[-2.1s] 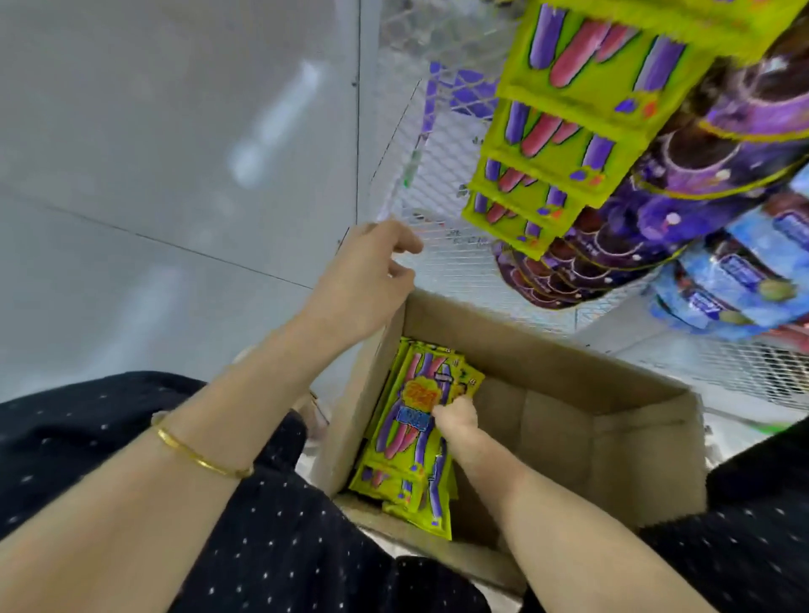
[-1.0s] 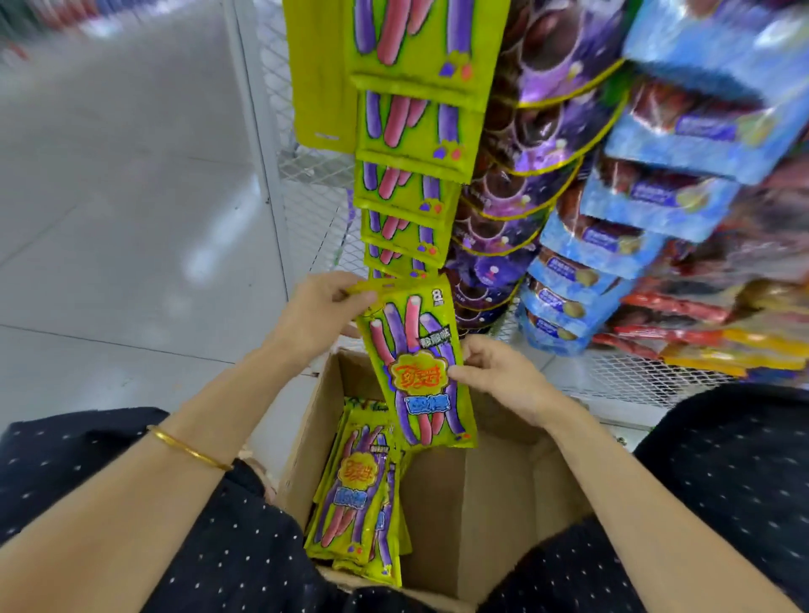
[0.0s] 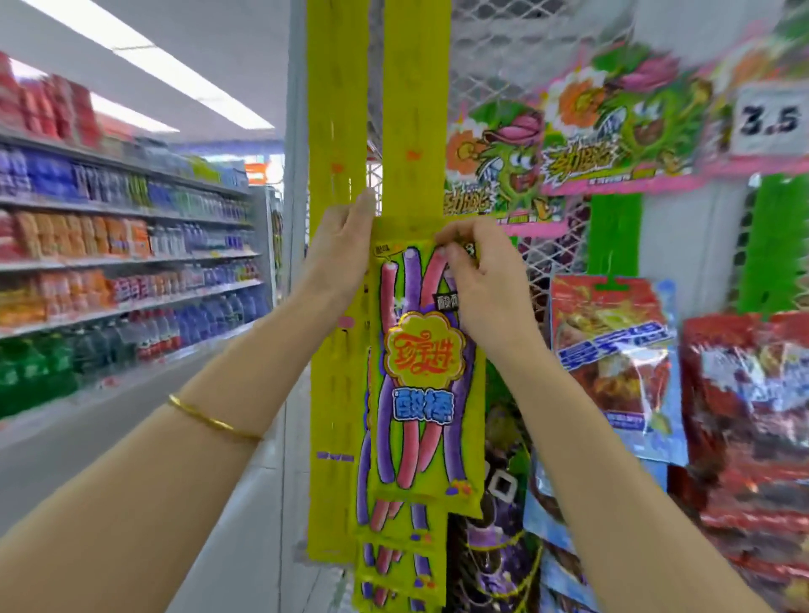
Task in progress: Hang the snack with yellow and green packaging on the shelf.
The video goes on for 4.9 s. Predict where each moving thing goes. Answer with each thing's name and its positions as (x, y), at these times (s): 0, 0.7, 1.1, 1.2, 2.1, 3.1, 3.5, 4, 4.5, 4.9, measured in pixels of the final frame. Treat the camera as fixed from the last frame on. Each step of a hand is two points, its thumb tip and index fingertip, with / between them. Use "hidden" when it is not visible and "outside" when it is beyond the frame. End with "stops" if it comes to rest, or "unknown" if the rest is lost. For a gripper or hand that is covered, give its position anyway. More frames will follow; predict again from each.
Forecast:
yellow-green candy packet with pink and purple sticks: (426, 367) (419, 343) (423, 353) (422, 356) (407, 460) stops
yellow-green candy packet with pink and purple sticks: hidden hidden hidden hidden hidden outside outside outside outside (452, 324)
left hand: (370, 190)/(374, 222) (401, 199)/(382, 193) (400, 218)/(399, 211) (397, 222)/(399, 214) (368, 385)/(374, 344) outside outside outside (406, 447)/(412, 448) (376, 129)/(384, 166)
right hand: (449, 242)/(434, 237) (440, 223)/(434, 201) (440, 232)/(434, 210) (441, 233)/(433, 211) (417, 384)/(430, 365) outside outside outside (450, 465)/(448, 404) (464, 219)/(459, 168)

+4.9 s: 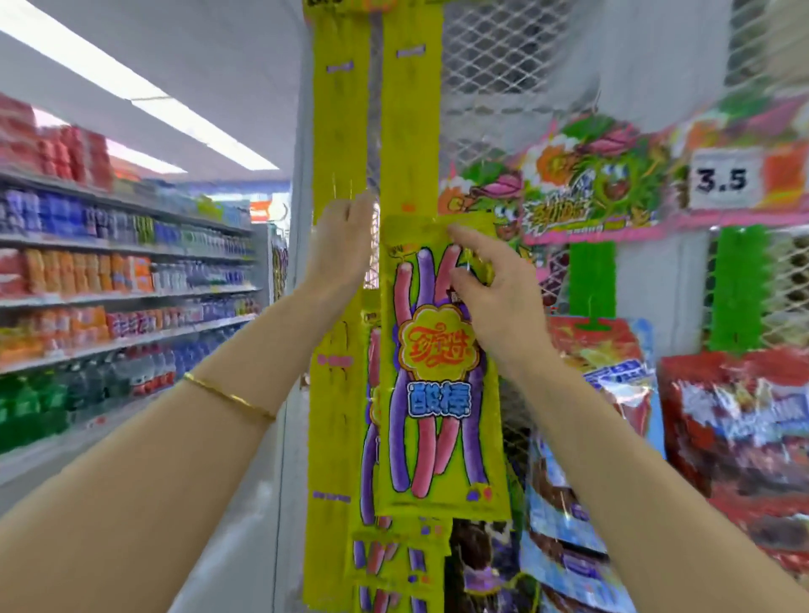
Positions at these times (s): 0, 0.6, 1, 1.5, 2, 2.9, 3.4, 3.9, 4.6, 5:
yellow-green candy packet with pink and purple sticks: (440, 367) (414, 327) (418, 335) (406, 349) (398, 354) hidden hidden hidden (403, 410) (403, 410)
yellow-green candy packet with pink and purple sticks: hidden hidden hidden hidden hidden outside outside outside (459, 440) (424, 290)
left hand: (374, 189)/(381, 218) (399, 200)/(381, 189) (393, 224)/(391, 209) (375, 233)/(364, 208) (361, 255)/(346, 227) outside outside outside (390, 234)/(387, 240) (380, 131)/(380, 158)
right hand: (454, 266)/(448, 221) (426, 237)/(426, 198) (423, 241)/(422, 204) (426, 254)/(428, 221) (430, 265)/(440, 227) outside outside outside (466, 326)/(454, 273) (439, 183)/(442, 142)

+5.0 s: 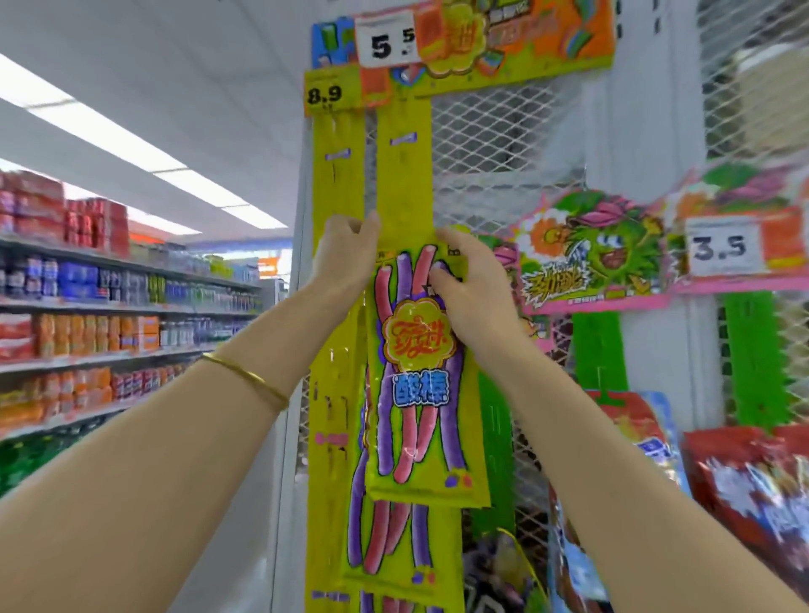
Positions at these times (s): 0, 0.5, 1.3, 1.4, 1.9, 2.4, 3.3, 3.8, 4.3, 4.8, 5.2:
yellow-green candy packet with pink and purple sticks: (423, 364) (417, 361) (423, 361) (426, 366) (415, 397) (398, 400) (396, 500) stops
left hand: (375, 211)/(375, 237) (395, 241)/(391, 233) (395, 237)/(385, 234) (394, 240)/(385, 236) (390, 262)/(377, 230) (379, 297)/(356, 270) outside outside outside outside outside
right hand: (433, 259)/(435, 219) (417, 267)/(417, 235) (420, 259)/(416, 240) (424, 260)/(418, 245) (418, 290)/(423, 250) (413, 300)/(423, 254) outside outside outside outside outside

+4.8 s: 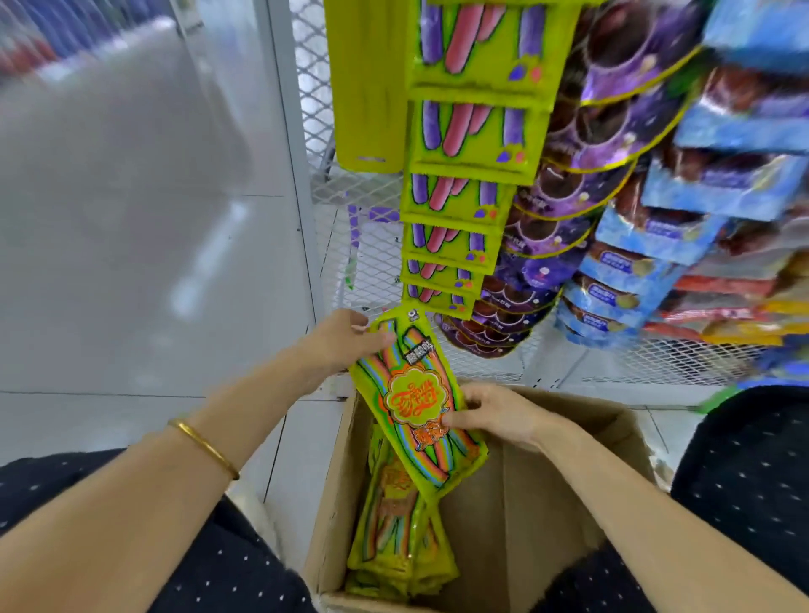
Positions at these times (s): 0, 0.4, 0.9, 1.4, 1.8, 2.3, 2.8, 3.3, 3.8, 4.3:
yellow-green candy packet with rainbow strips: (415, 402) (380, 293) (384, 213) (312, 176) (306, 171) (309, 176) (313, 194) (311, 214) (304, 185) (305, 198)
left hand: (403, 338)/(378, 329) (392, 265)/(386, 257) (346, 83)/(328, 72) (293, 97)/(322, 107) (274, 50)/(337, 75) (312, 103)/(329, 103) (316, 112)/(320, 93) (312, 106)/(318, 101) (310, 83)/(327, 107) (305, 84)/(331, 111)
right hand: (438, 422)/(432, 415) (399, 270)/(437, 234) (424, 174)/(386, 135) (383, 117)/(353, 67) (380, 132)/(370, 66) (374, 145)/(362, 71) (378, 154)/(367, 84) (375, 175)/(366, 111) (370, 148)/(362, 81) (366, 162)/(357, 93)

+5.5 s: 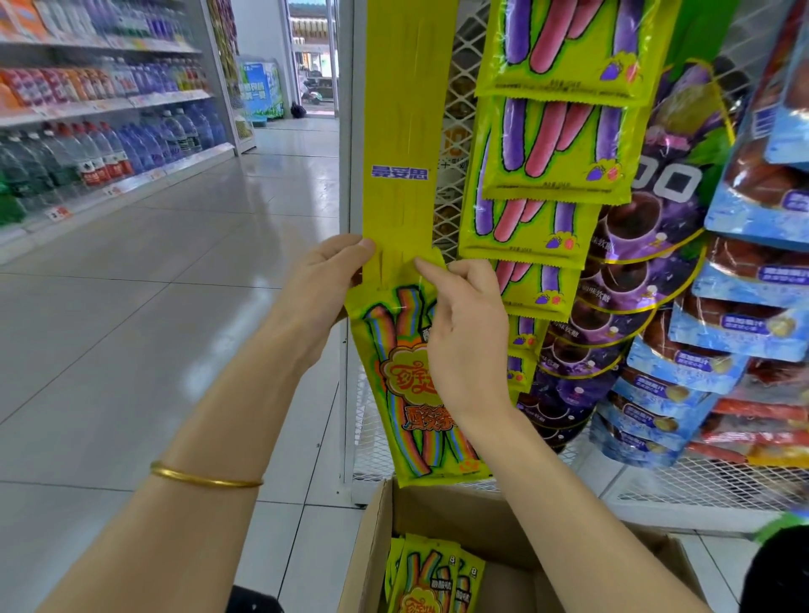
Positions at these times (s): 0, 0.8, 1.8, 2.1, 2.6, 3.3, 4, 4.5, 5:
yellow-green candy packet with rainbow strips: (413, 373) (411, 361) (405, 340) (409, 350) (413, 359) (400, 353) (390, 371) (394, 345) (399, 356)
left hand: (370, 240)/(389, 243) (382, 249)/(394, 256) (380, 240)/(397, 237) (381, 242)/(401, 238) (394, 245)/(403, 243) (385, 243)/(397, 241) (390, 251)/(387, 244) (382, 229)/(376, 231) (376, 230)/(386, 237)
right hand: (443, 296)/(423, 251) (456, 266)/(436, 227) (432, 272)/(413, 230) (431, 278)/(411, 231) (430, 281)/(411, 235) (424, 272)/(400, 233) (417, 302)/(407, 257) (425, 267)/(403, 226) (413, 278)/(393, 232)

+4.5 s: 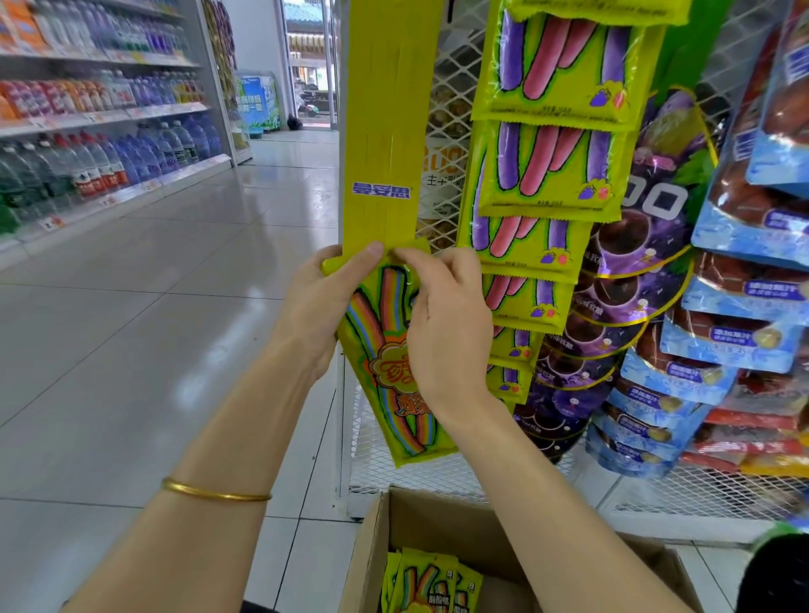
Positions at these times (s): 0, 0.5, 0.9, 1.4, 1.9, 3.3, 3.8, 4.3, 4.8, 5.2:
yellow-green candy packet with rainbow strips: (394, 360) (399, 370) (383, 380) (384, 381) (408, 377) stops
yellow-green candy packet with rainbow strips: (423, 589) (423, 589) (423, 589) (423, 589) (423, 589) (479, 517) (587, 427) (565, 365) (424, 329) (405, 322)
left hand: (381, 244)/(375, 245) (375, 245)/(384, 251) (378, 246)/(388, 253) (375, 255)/(387, 265) (363, 294)/(340, 268) (446, 445)/(434, 431) (401, 238)/(391, 242) (393, 199)/(393, 204) (358, 195)/(381, 209) (383, 204)/(389, 214)
right hand: (422, 281)/(401, 241) (411, 292)/(391, 247) (404, 315)/(396, 253) (416, 328)/(422, 268) (442, 414)/(433, 359) (480, 504)/(476, 487) (482, 324)/(524, 337) (496, 264)/(500, 255) (453, 233)/(429, 189) (446, 225)/(434, 199)

